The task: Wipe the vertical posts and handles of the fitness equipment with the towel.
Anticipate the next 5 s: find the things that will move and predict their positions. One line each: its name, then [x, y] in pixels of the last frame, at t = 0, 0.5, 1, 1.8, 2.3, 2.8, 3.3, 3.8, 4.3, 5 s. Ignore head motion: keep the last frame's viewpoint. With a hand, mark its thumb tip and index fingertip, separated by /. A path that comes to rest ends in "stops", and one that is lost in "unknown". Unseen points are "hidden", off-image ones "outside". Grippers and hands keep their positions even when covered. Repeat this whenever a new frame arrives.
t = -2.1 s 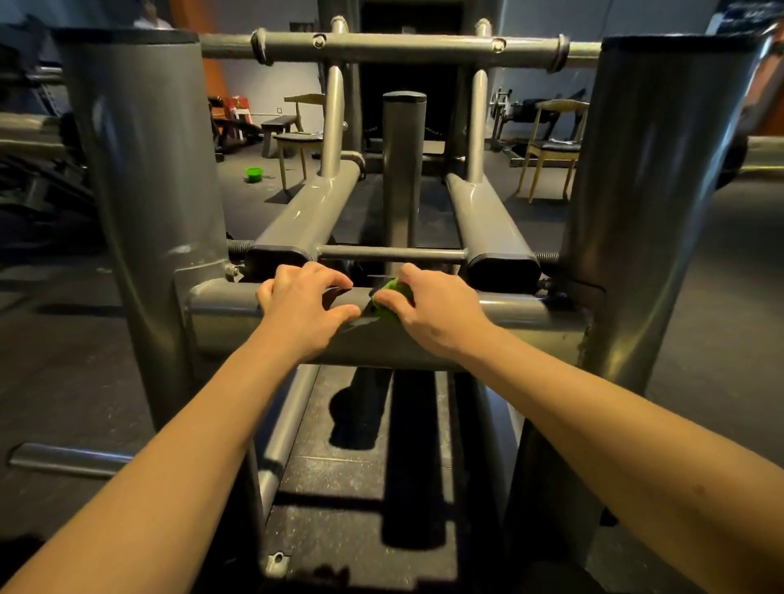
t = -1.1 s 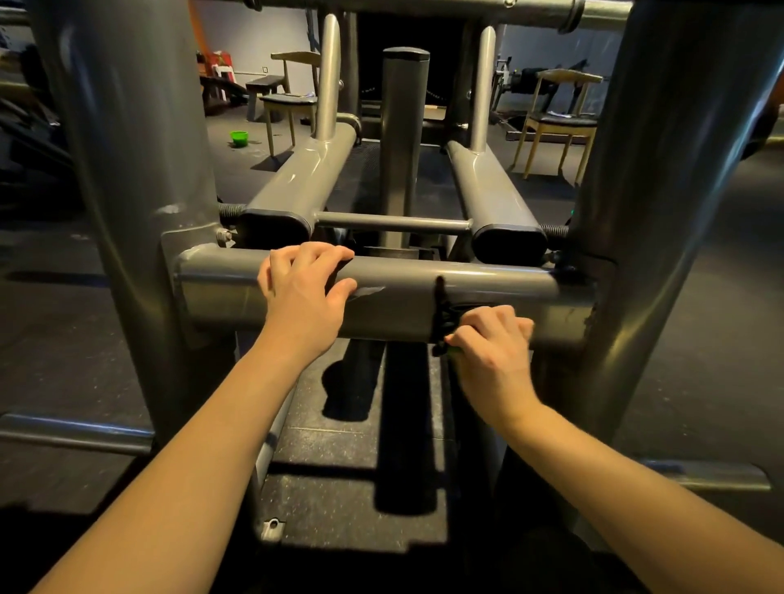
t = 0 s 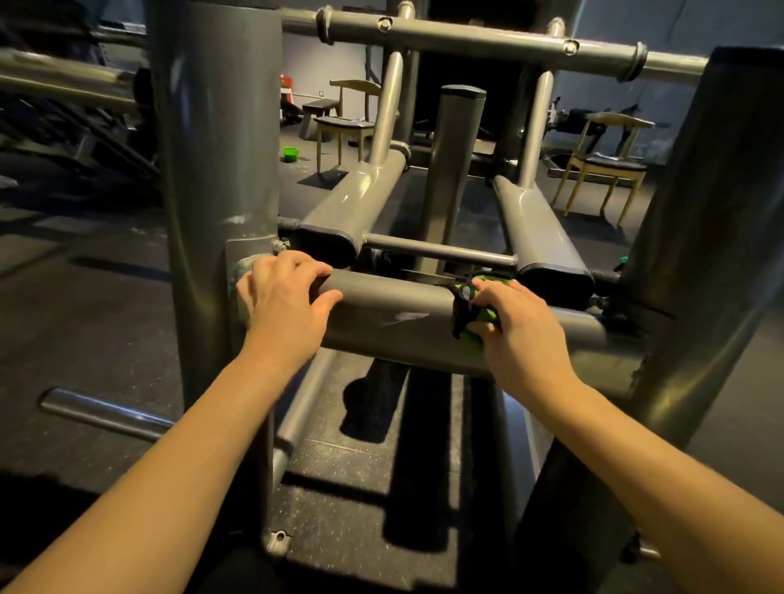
green and gray towel: [475, 310] [421, 299] [356, 286] [281, 276] [422, 294] [430, 293] [399, 308] [380, 304] [390, 305] [383, 357]
left hand: [335, 288]/[329, 263] [337, 283]/[331, 263] [336, 281]/[330, 257] [244, 267]/[225, 246] [272, 270]/[250, 235] [355, 282]/[352, 258] [349, 287]/[349, 260] [337, 288]/[350, 262] [332, 288]/[348, 263] [380, 355]/[380, 333]
right hand: [475, 330]/[470, 300] [401, 279]/[397, 271] [337, 262]/[337, 252] [259, 255]/[273, 249] [410, 277]/[417, 284] [421, 324]/[415, 314] [397, 337]/[386, 330] [375, 330]/[367, 323] [386, 328]/[380, 325] [398, 364]/[376, 332]

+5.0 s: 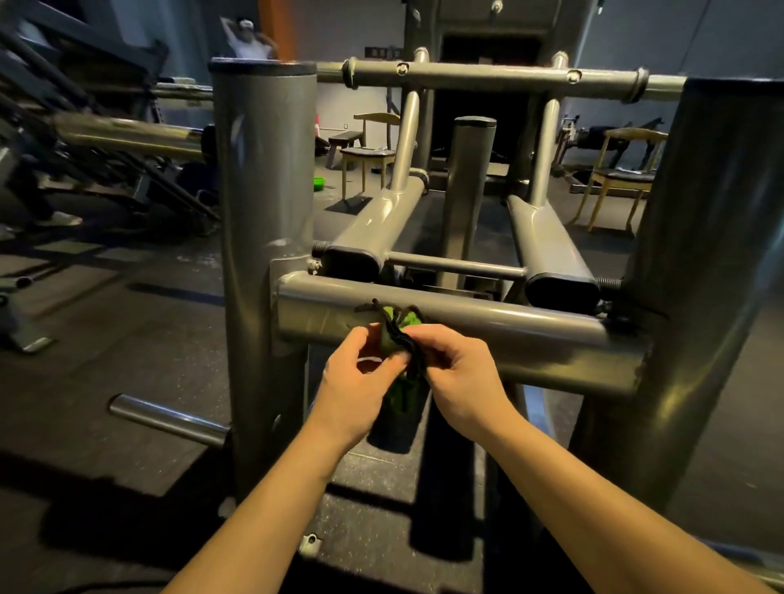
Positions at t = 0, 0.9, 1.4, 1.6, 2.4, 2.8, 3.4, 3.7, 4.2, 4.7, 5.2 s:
green and gray towel: [403, 353] [387, 311] [398, 312] [307, 303] [295, 320] [278, 321] [311, 281] [434, 304] [395, 293] [389, 326] [317, 224]
left hand: [401, 351]/[400, 332] [369, 333]/[375, 327] [407, 333]/[403, 317] [320, 319]/[316, 311] [311, 327]/[309, 321] [289, 327]/[284, 325] [316, 287]/[317, 285] [458, 314]/[463, 307] [407, 293]/[408, 294] [375, 290]/[383, 284] [248, 194]/[209, 166]
right hand: [416, 359]/[397, 331] [457, 332]/[458, 298] [458, 332]/[461, 296] [438, 336]/[445, 295] [412, 341]/[421, 293] [413, 342]/[420, 294] [448, 343]/[451, 297] [472, 338]/[492, 291] [471, 338]/[481, 301] [380, 316]/[389, 279] [318, 209]/[324, 187]

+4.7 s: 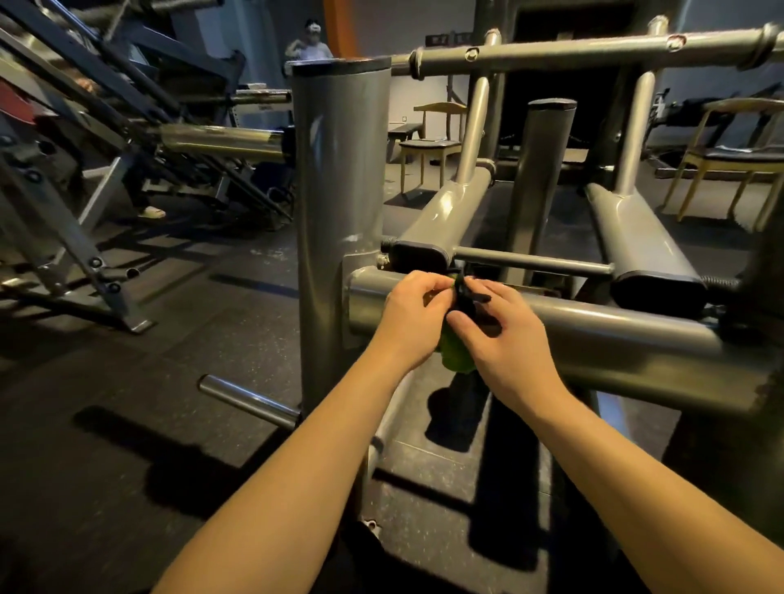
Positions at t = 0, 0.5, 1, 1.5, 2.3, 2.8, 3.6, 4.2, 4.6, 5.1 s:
green and gray towel: [461, 325] [389, 220] [333, 201] [344, 120] [367, 185] [359, 144] [359, 228] [352, 265] [341, 264] [352, 258]
left hand: [446, 287]/[455, 281] [324, 193]/[289, 167] [306, 216]/[297, 174] [315, 215]/[304, 192] [316, 208]/[293, 179] [317, 227]/[298, 191] [312, 242]/[293, 223] [311, 244]/[293, 224] [310, 253]/[291, 233] [309, 252]/[292, 234]
right hand: [453, 314]/[462, 277] [390, 205]/[397, 183] [333, 223]/[326, 201] [351, 149]/[338, 115] [367, 173]/[363, 163] [359, 115]/[367, 99] [373, 202]/[366, 219] [354, 252]/[343, 235] [345, 254]/[332, 238] [356, 241]/[343, 227]

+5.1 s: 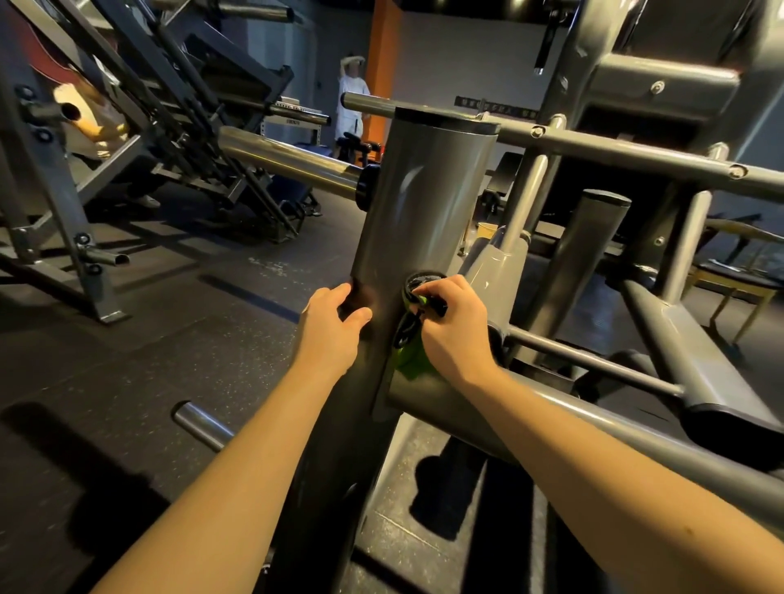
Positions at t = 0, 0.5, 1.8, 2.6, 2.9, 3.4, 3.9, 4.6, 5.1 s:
green and gray towel: [415, 325] [381, 295] [407, 326] [344, 421] [348, 475] [336, 515] [335, 506] [328, 545] [315, 560]
left hand: [365, 305]/[346, 279] [352, 325]/[342, 301] [348, 358]/[332, 331] [314, 433]/[324, 404] [320, 462]/[310, 438] [308, 476]/[305, 453] [308, 475]/[304, 453] [307, 474]/[303, 461] [307, 477]/[303, 472]
right hand: [424, 306]/[413, 288] [385, 304]/[380, 296] [413, 309]/[412, 294] [350, 430]/[349, 403] [358, 482]/[361, 458] [352, 499]/[361, 488] [352, 483]/[358, 479] [338, 517]/[347, 512] [323, 532]/[334, 536]

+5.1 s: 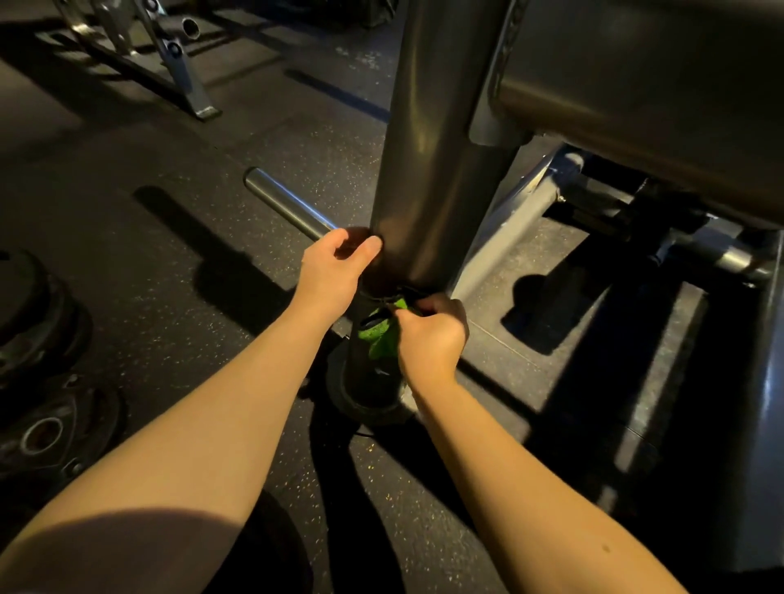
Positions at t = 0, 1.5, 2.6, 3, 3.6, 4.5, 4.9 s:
green and gray towel: [385, 328] [383, 371] [382, 370] [377, 367] [380, 383] [360, 383] [360, 394]
left hand: [375, 238]/[373, 237] [376, 287]/[370, 273] [386, 296]/[367, 275] [386, 316]/[363, 283] stops
right hand: [395, 304]/[407, 308] [386, 367]/[419, 354] [397, 351]/[432, 329] [414, 344]/[417, 335] [391, 371]/[408, 366] [378, 369]/[386, 372] [369, 387]/[374, 383]

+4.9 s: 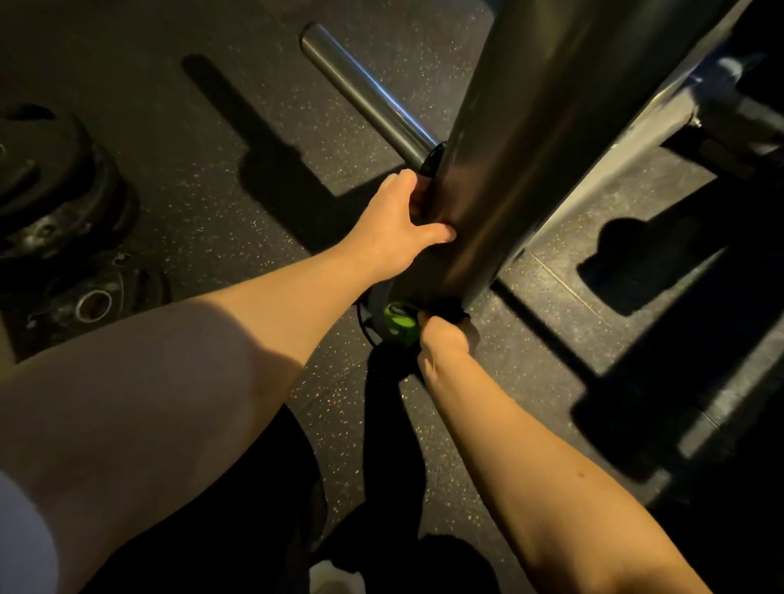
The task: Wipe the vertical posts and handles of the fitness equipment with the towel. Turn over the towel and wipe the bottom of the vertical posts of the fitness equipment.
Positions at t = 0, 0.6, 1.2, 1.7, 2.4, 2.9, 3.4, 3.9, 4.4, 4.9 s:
green and gray towel: [405, 321] [444, 276] [470, 296] [450, 297] [428, 291] [460, 300] [450, 306] [438, 322] [453, 323] [458, 327]
left hand: [454, 229]/[437, 193] [448, 234]/[429, 200] [485, 300]/[466, 272] [438, 255]/[427, 275] [447, 265]/[437, 266] [437, 300]/[434, 286] [441, 314]/[437, 296] [427, 289]/[422, 278] [450, 314]/[477, 269] [438, 274]/[426, 284]
right hand: [417, 315]/[423, 311] [452, 273]/[468, 263] [488, 298]/[506, 252] [479, 328]/[487, 287] [464, 328]/[452, 301] [502, 323]/[504, 325] [488, 301]/[484, 298] [510, 294]/[479, 301] [476, 333]/[462, 319] [508, 333]/[490, 309]

